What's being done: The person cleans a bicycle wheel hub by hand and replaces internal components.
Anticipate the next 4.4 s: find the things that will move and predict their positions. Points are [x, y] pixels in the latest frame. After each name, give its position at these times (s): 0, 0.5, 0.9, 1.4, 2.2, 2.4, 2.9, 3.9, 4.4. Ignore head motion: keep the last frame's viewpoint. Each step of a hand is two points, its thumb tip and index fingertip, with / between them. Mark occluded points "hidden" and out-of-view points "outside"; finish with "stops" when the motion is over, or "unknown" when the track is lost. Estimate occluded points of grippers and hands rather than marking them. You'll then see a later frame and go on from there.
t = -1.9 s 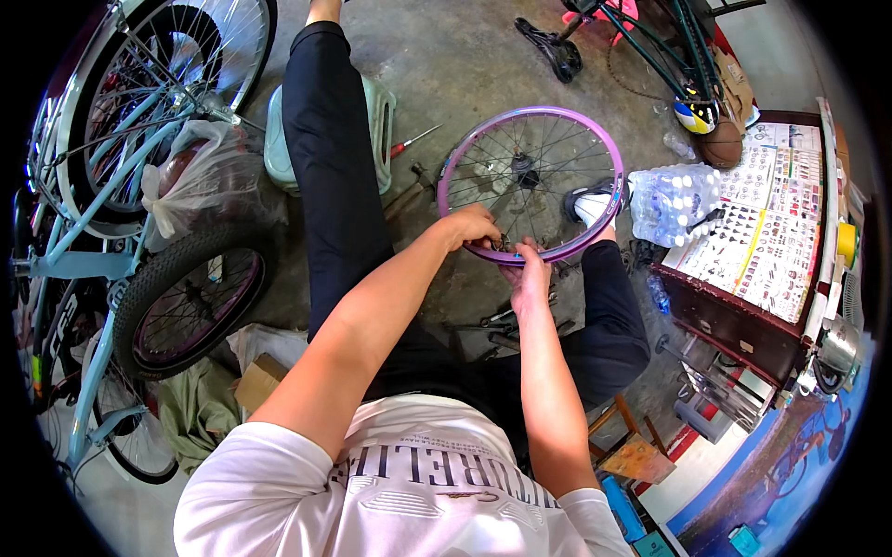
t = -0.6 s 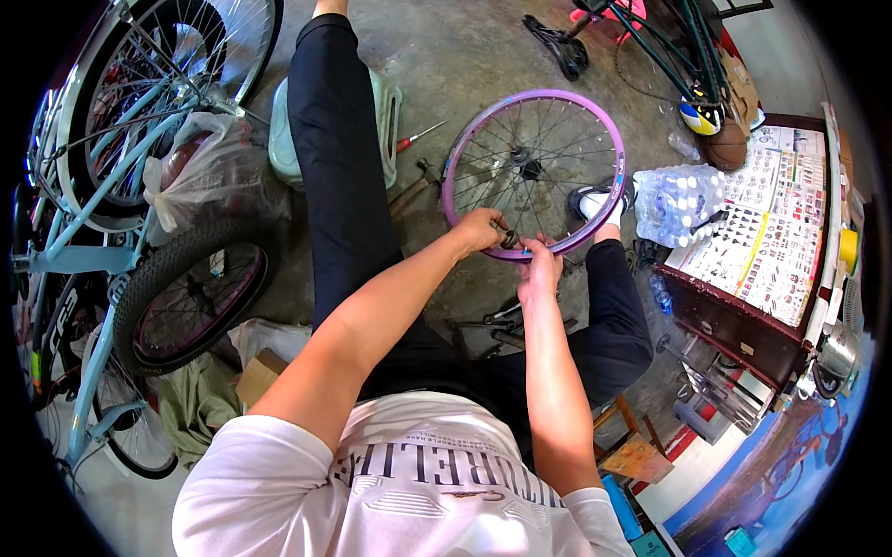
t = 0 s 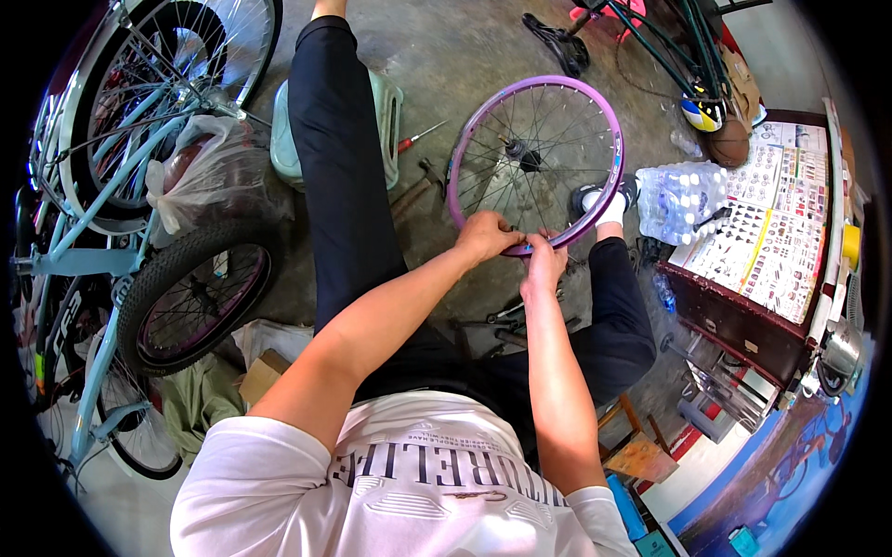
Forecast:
small round metal spoke wrench: [513, 234] [502, 223] [494, 227] [495, 230] [501, 229] [505, 228] [521, 222] stops
left hand: [518, 237]/[502, 234] [501, 222]/[491, 220] [495, 228]/[488, 222] [494, 231]/[490, 224] [498, 232]/[503, 222] [502, 231]/[510, 220] [531, 240]/[525, 232] [531, 235]/[510, 223] [528, 233]/[505, 222]
right hand: [532, 233]/[542, 227] [530, 234]/[541, 225] [531, 237]/[542, 232] [532, 237]/[541, 231] [535, 232]/[544, 227] [539, 227]/[547, 220] [549, 213]/[557, 206] stops

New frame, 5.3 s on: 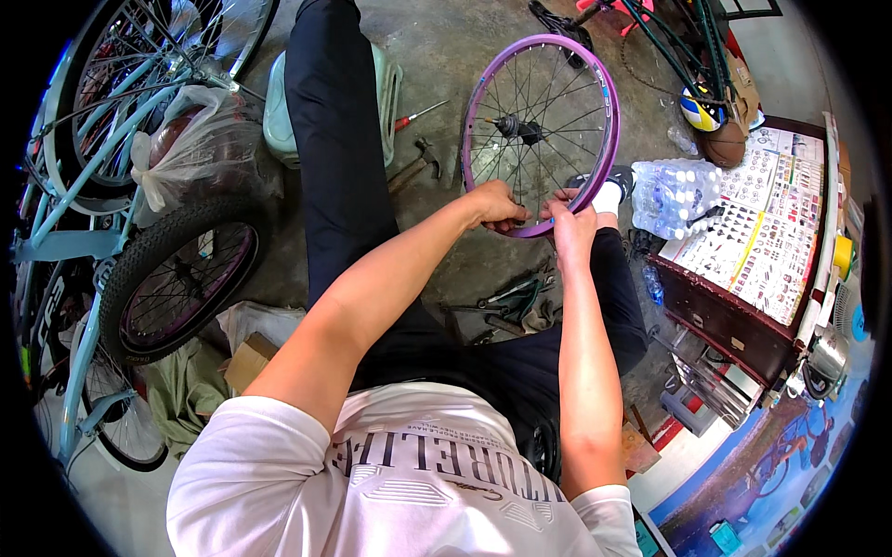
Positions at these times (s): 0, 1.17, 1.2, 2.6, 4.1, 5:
purple-rimmed spoked bicycle wheel: [538, 135] [528, 122] [527, 122] [532, 116] [557, 145] [559, 145]
small round metal spoke wrench: [517, 219] [521, 204] [520, 204] [515, 191] [526, 215] [533, 221]
left hand: [531, 216]/[515, 220] [530, 209]/[521, 209] [531, 207]/[520, 208] [510, 190]/[501, 180] [519, 220]/[532, 215] [530, 220]/[538, 221]
right hand: [553, 201]/[557, 194] [543, 184]/[547, 177] [542, 183]/[546, 176] [558, 174]/[568, 167] [604, 142]/[609, 140] [606, 142]/[609, 139]

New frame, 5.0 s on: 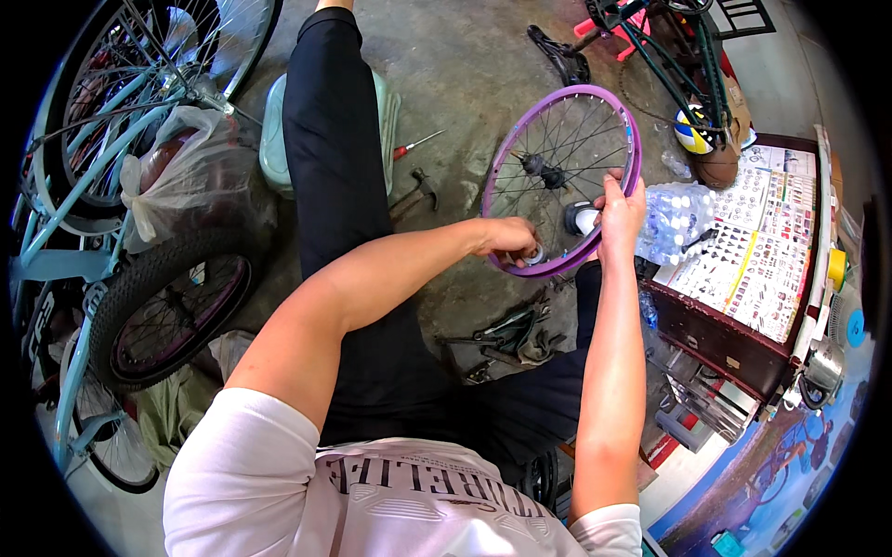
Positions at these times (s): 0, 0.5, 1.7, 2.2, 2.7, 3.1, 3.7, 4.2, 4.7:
small round metal spoke wrench: [532, 255] [534, 252] [509, 255] [512, 253] [512, 254] [518, 250] stops
left hand: [530, 255]/[537, 255] [531, 244]/[535, 244] [517, 247]/[509, 246] [523, 250]/[513, 248] [522, 250]/[515, 248] [516, 247]/[521, 243] [528, 258]/[510, 240] [529, 257]/[509, 237] [521, 245]/[526, 238]

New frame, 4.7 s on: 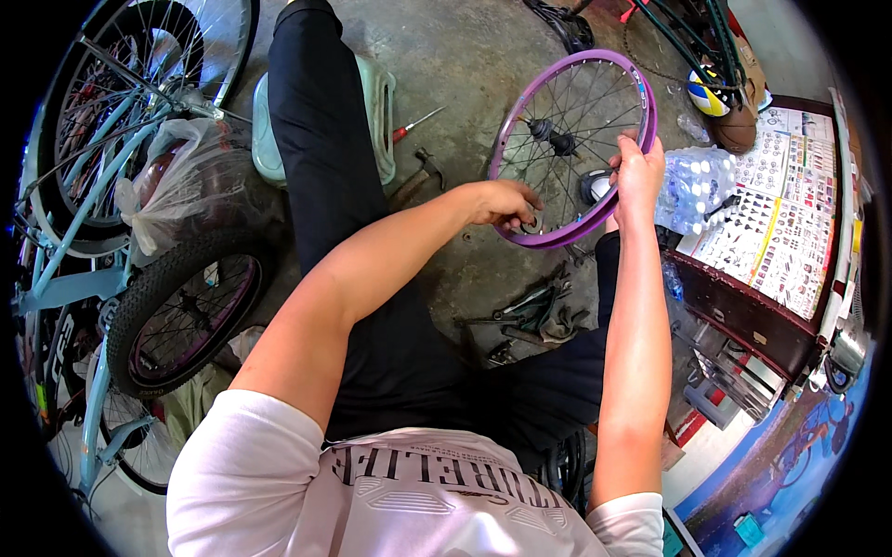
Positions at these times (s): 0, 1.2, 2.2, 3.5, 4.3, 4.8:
small round metal spoke wrench: [531, 224] [537, 225] [535, 222] [529, 225] [510, 225] [510, 232]
left hand: [532, 220]/[538, 213] [539, 236]/[525, 212] [543, 234]/[521, 217] [526, 231]/[534, 226] [521, 215]/[514, 208] [515, 222]/[512, 217]

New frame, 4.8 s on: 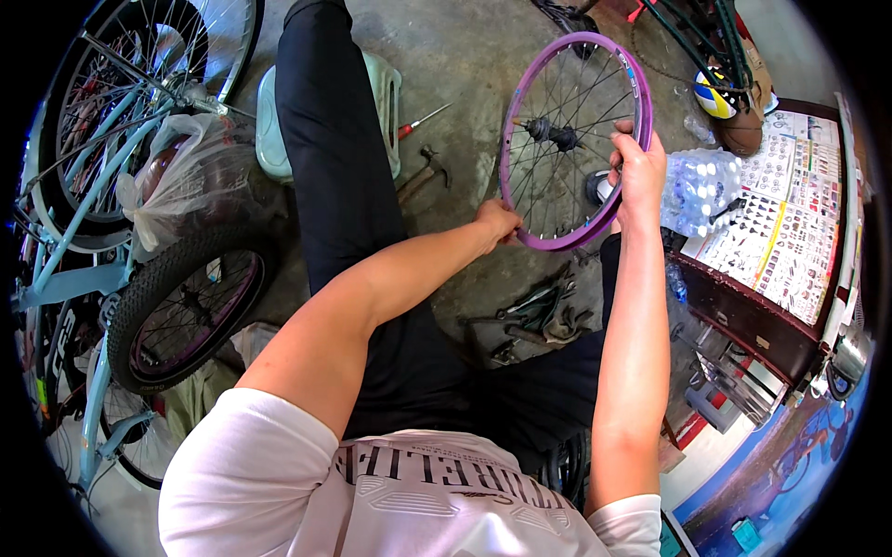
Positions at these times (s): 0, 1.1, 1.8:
small round metal spoke wrench: [514, 231] [541, 135] [536, 131]
left hand: [520, 222]/[517, 217] [541, 134]/[559, 128] [534, 133]/[564, 129]
right hand: [616, 134]/[618, 127] [636, 147]/[636, 140] [632, 140]/[632, 134]

